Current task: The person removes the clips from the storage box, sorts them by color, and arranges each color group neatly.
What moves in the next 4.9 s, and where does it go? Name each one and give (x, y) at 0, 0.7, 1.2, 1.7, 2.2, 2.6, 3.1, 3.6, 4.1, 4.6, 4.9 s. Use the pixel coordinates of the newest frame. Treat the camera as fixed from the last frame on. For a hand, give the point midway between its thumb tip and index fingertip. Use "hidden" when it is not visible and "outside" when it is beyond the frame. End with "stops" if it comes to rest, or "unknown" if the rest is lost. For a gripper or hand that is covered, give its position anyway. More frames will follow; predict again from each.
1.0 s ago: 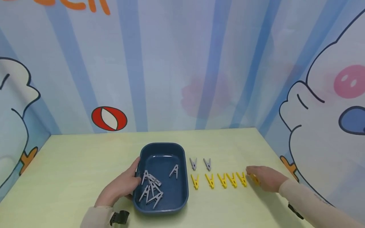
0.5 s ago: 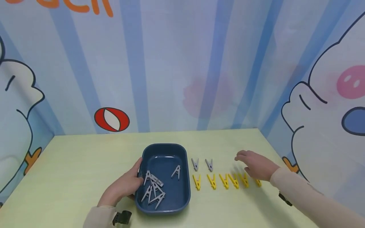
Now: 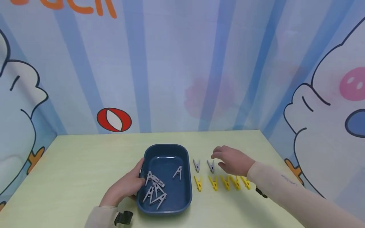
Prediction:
gray clothespin: (178, 172) (178, 172) (178, 172) (174, 175) (170, 178) (168, 178) (168, 170) (173, 163) (183, 155) (196, 152) (208, 153)
right hand: (212, 159) (179, 165) (174, 170) (173, 171) (171, 172) (170, 172) (169, 166) (173, 160) (182, 153) (194, 152) (205, 152)

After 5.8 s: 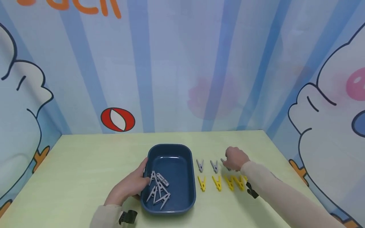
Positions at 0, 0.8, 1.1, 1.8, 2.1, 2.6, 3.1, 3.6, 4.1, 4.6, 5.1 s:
right hand: (221, 160) (222, 161) (222, 162) (222, 161) (220, 153) (209, 150) (191, 154) (173, 177) (168, 190) (165, 193) (162, 195)

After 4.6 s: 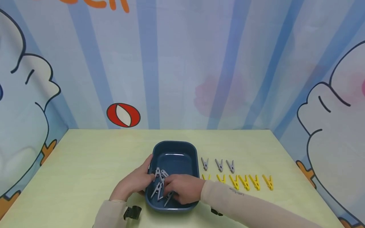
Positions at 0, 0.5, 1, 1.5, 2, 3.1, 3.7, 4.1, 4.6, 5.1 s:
gray clothespin: (168, 198) (168, 201) (168, 202) (168, 191) (174, 180) (208, 155) (225, 152) (233, 153) (238, 157) (239, 163)
right hand: (169, 190) (166, 192) (167, 192) (169, 184) (174, 172) (205, 151) (221, 149) (229, 149) (235, 153) (237, 161)

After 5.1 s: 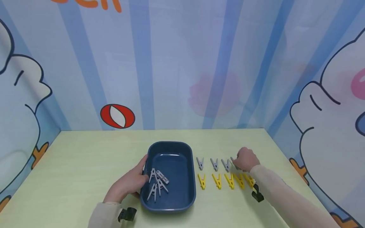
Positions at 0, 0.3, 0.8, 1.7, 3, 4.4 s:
right hand: (232, 160) (232, 161) (231, 162) (231, 163) (220, 153) (176, 164)

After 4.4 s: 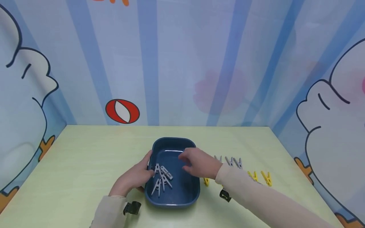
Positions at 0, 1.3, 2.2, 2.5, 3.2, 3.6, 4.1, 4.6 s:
gray clothespin: (157, 187) (156, 189) (158, 193) (158, 193) (163, 183) (171, 175) (180, 166) (192, 159)
right hand: (180, 160) (161, 181) (160, 184) (161, 184) (167, 177) (173, 173) (181, 164) (189, 155)

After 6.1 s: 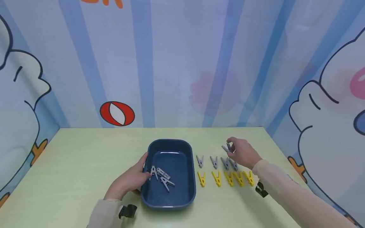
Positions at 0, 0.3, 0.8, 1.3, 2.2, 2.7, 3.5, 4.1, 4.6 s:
gray clothespin: (228, 148) (232, 149) (238, 151) (241, 156) (241, 162) (241, 163) (242, 163) (243, 166) hidden
right hand: (223, 145) (227, 145) (233, 148) (237, 153) (238, 159) (237, 160) (238, 157) (234, 151) (219, 148)

